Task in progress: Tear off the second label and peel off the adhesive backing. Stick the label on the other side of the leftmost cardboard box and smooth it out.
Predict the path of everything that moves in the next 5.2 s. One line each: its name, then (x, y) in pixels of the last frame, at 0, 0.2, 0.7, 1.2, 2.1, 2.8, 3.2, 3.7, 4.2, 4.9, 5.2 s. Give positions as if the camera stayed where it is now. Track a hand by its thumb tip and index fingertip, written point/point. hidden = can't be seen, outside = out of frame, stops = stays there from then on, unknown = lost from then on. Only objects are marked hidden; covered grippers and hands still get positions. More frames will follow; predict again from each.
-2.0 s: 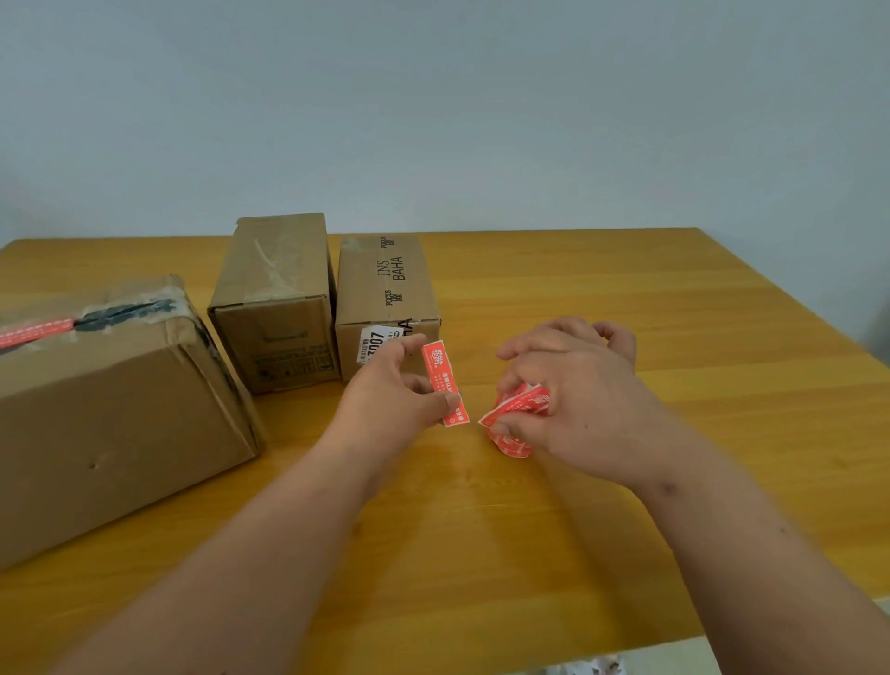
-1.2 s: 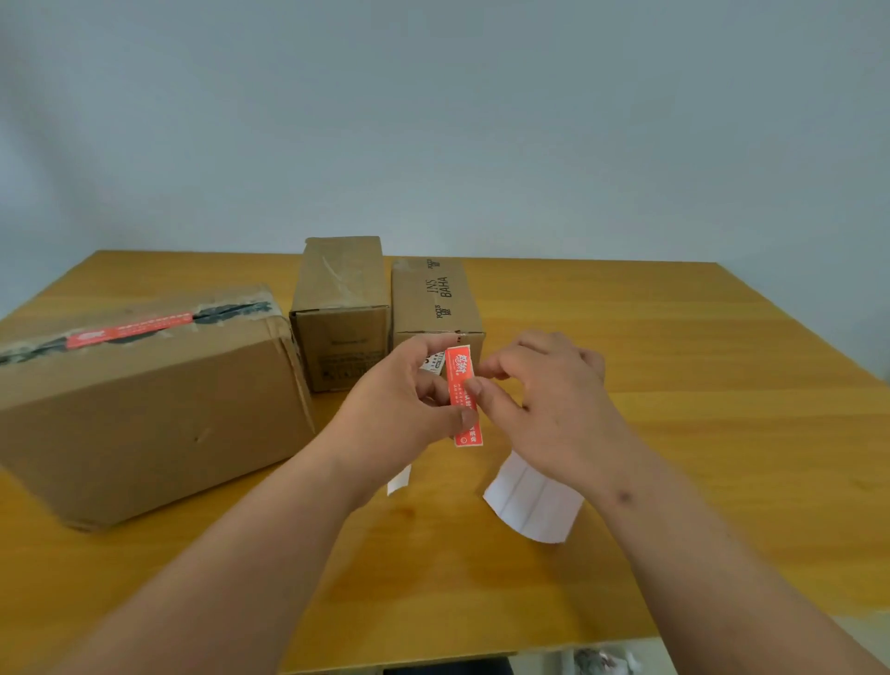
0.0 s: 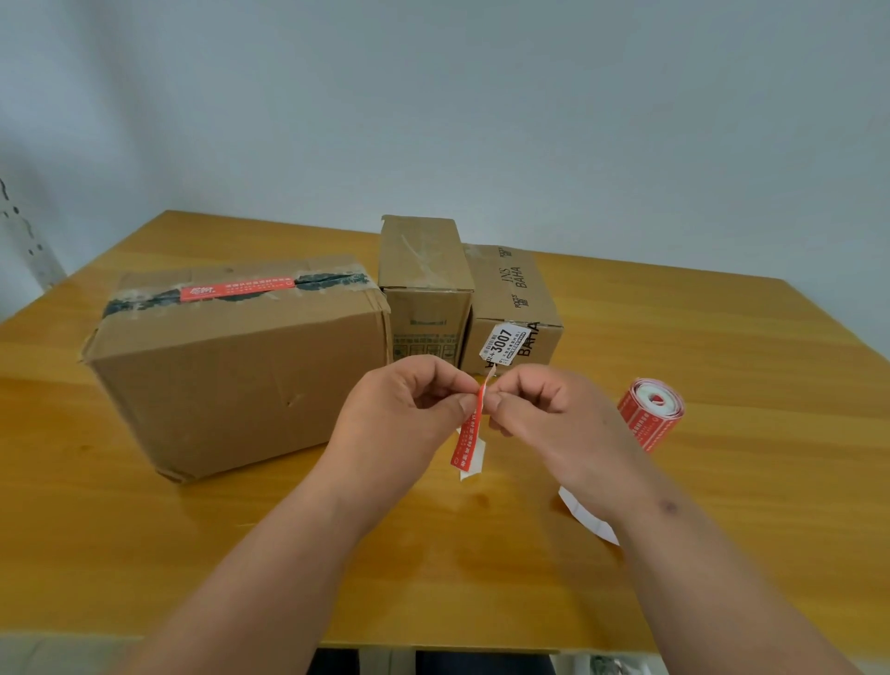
red sticker label: (470, 429) (466, 427) (471, 426) (471, 429) (466, 448) (478, 455) (465, 410) (429, 383) (470, 395) (494, 388) (493, 392)
white strip of backing paper: hidden hidden hidden hidden hidden hidden (480, 441) (514, 427) (498, 438) stops
left hand: (476, 393)/(484, 396) (473, 390)/(484, 394) (478, 391)/(490, 394) (479, 392)/(490, 397) (477, 399)/(483, 419) (470, 400)/(474, 418) (440, 405)/(451, 414) (402, 364)/(418, 362) (455, 365)/(468, 379) (431, 377)/(473, 367) (462, 395)/(468, 394)
right hand: (485, 392)/(481, 415) (483, 393)/(480, 416) (491, 391)/(484, 416) (491, 391)/(484, 415) (480, 410)/(488, 429) (478, 415)/(485, 437) (482, 422)/(494, 440) (535, 416)/(544, 438) (515, 363)/(493, 369) (523, 365)/(531, 340) (519, 365)/(519, 330)

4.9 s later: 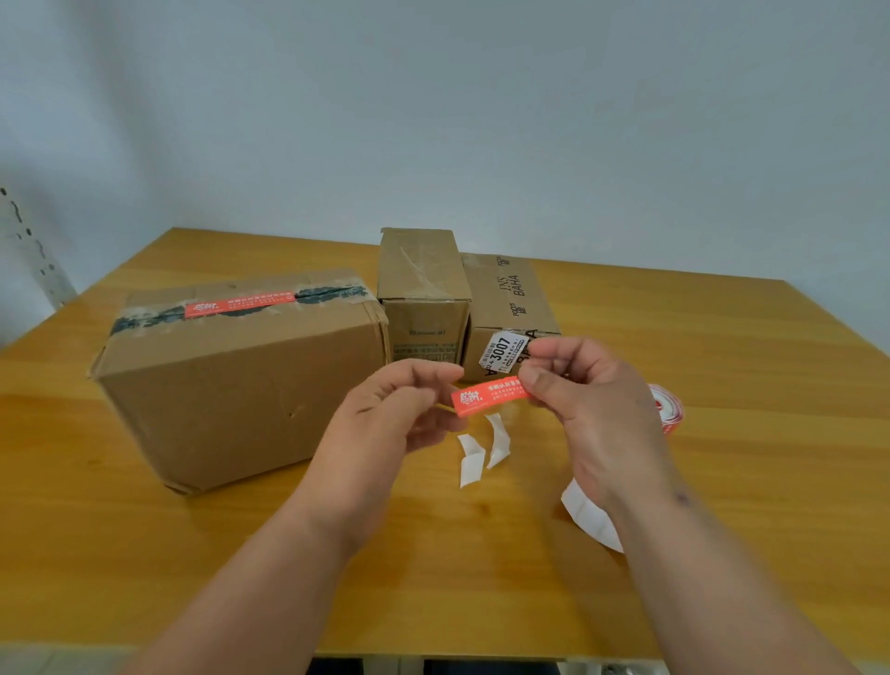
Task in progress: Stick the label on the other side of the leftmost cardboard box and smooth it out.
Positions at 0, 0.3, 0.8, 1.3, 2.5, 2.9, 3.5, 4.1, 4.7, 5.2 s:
large cardboard box with dark patterned tape: (242, 381) (242, 381) (242, 381) (242, 381) (224, 409) (271, 450) (332, 408) stops
red sticker label: (491, 395) (490, 400) (455, 415) (416, 393) (353, 249) (409, 265) (447, 269) (292, 301) (263, 286) (273, 300)
left hand: (428, 386)/(469, 376) (460, 403)/(465, 402) (448, 403)/(444, 389) (352, 388)/(355, 373) (10, 315)/(99, 362) (115, 519)/(172, 381) (218, 286)/(240, 335) (287, 257)/(296, 282) (256, 277)/(258, 282) (260, 297)/(269, 289)
right hand: (520, 373)/(527, 348) (514, 372)/(514, 338) (465, 407)/(469, 399) (463, 368)/(432, 357) (399, 291)/(401, 232) (438, 300)/(451, 251) (458, 297)/(475, 260) (353, 281)/(349, 259) (377, 252)/(377, 230) (319, 285)/(334, 285)

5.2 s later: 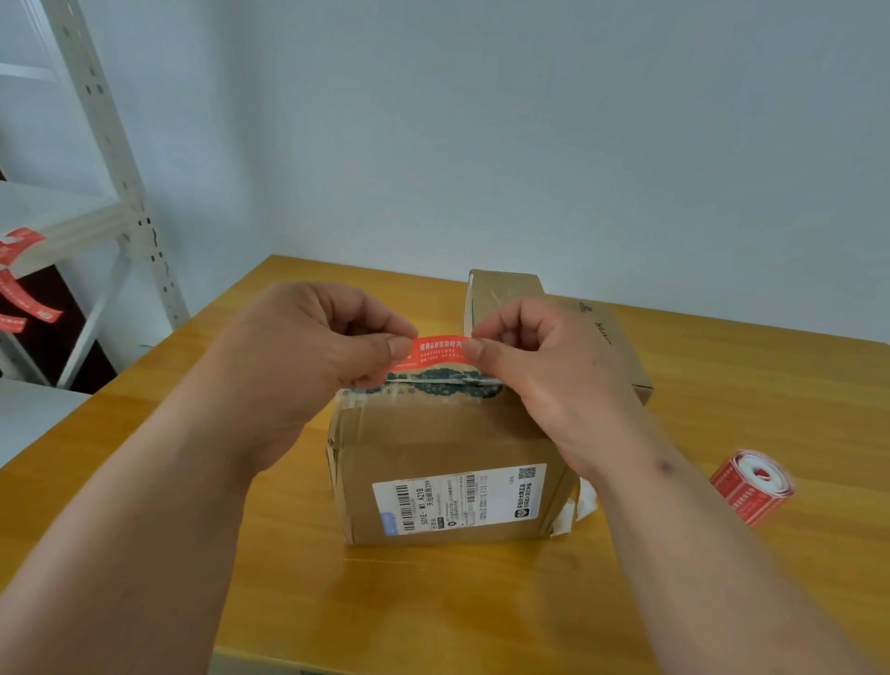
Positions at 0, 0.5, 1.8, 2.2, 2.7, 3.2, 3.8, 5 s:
red sticker label: (431, 352) (429, 357) (431, 380) (429, 382) (432, 385) (439, 395) stops
left hand: (409, 345)/(421, 340) (397, 349)/(405, 317) (400, 362)/(406, 317) (400, 361)/(401, 316) (401, 359)/(397, 302) (375, 354)/(382, 309) (442, 366)/(401, 323) (364, 360)/(395, 330)
right hand: (457, 336)/(469, 336) (479, 338)/(478, 322) (462, 366)/(464, 358) (460, 366)/(461, 357) (464, 369)/(463, 358) (481, 360)/(473, 336) (445, 373)/(458, 340) (494, 363)/(470, 343)

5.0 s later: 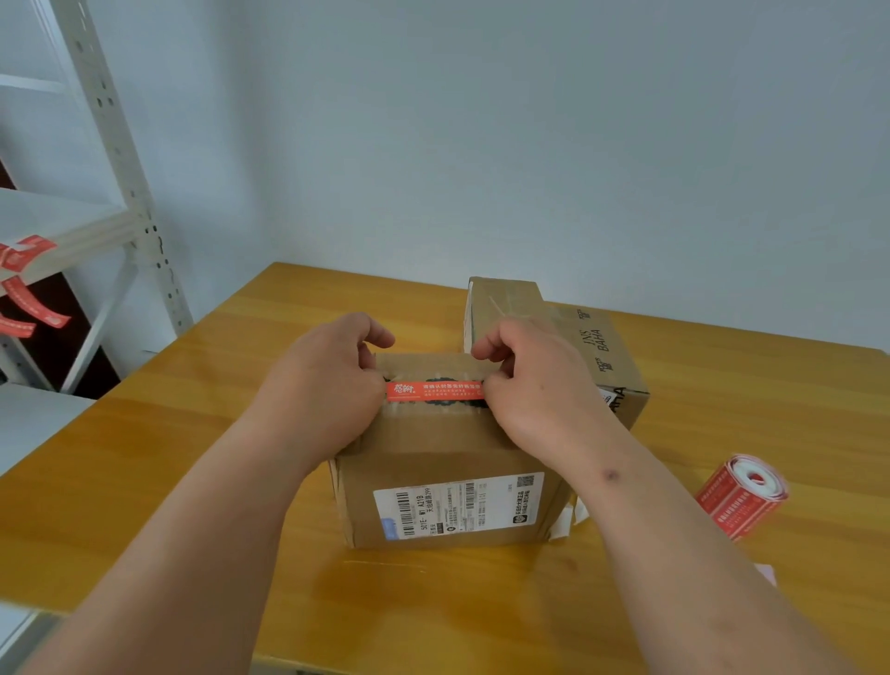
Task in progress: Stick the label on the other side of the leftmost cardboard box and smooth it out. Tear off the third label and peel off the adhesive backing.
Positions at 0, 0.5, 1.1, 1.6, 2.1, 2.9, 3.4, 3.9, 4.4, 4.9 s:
large cardboard box with dark patterned tape: (445, 452) (445, 452) (449, 456) (450, 455) (448, 454) (411, 464) (341, 442) (373, 386) (397, 313) (387, 319)
left hand: (365, 365)/(396, 336) (365, 355)/(395, 333) (481, 430)/(445, 342) (481, 448)/(446, 345) (477, 470)/(443, 349) (423, 492)/(413, 356) (362, 444)/(308, 347) (382, 400)/(335, 325) (433, 322)/(359, 265) (541, 380)/(544, 351)
right hand: (492, 368)/(469, 349) (522, 352)/(497, 345) (480, 368)/(498, 352) (484, 367)/(493, 349) (502, 359)/(500, 357) (469, 394)/(489, 368) (413, 411)/(428, 360) (420, 406)/(408, 342) (493, 336)/(476, 320) (571, 365)/(559, 359)

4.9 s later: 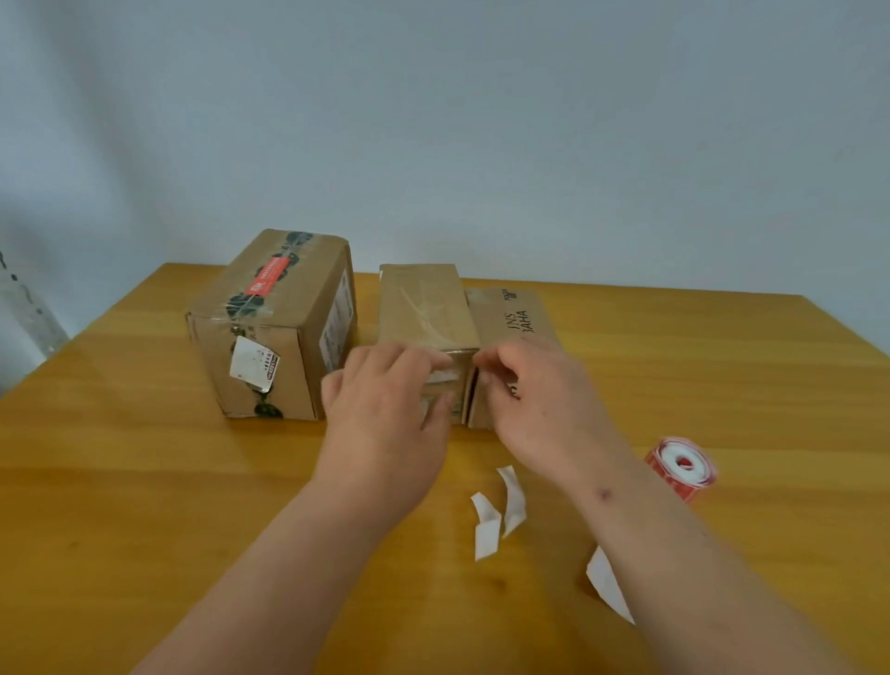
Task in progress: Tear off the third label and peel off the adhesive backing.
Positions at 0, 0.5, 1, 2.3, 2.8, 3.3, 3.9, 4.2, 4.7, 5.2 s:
roll of red labels: (679, 469) (679, 469) (668, 499) (720, 478) (726, 476) (728, 469) (721, 470) stops
left hand: (449, 388)/(450, 354) (559, 479)/(570, 460) (599, 542)/(607, 516) (552, 454)/(535, 471) (550, 449)/(544, 477) (548, 448)/(541, 479) (544, 451)/(535, 480) stops
right hand: (482, 365)/(471, 359) (658, 448)/(636, 434) (647, 483)/(639, 490) (559, 466)/(572, 485) (547, 463)/(579, 491) (547, 461)/(587, 488) (541, 477)/(570, 488) (540, 471)/(562, 483) (537, 475)/(564, 488) (537, 486)/(565, 490)

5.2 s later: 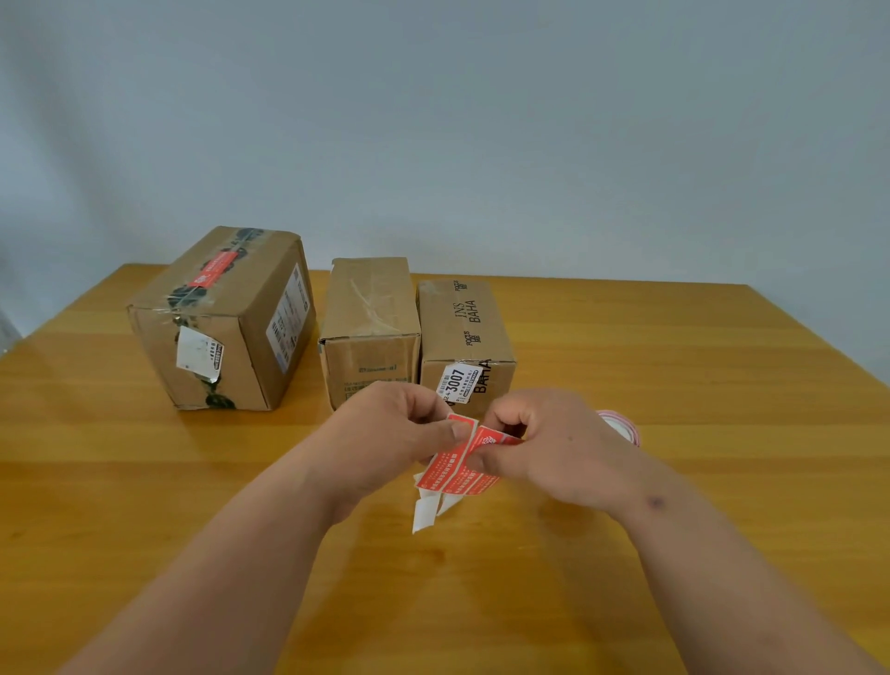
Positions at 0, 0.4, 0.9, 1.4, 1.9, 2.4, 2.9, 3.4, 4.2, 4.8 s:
left hand: (470, 418)/(461, 444) (471, 408)/(455, 434) (470, 416)/(462, 438) (471, 413)/(466, 436) (471, 421)/(466, 437) (469, 416)/(467, 432) (481, 410)/(476, 426) (476, 420)/(469, 436) stops

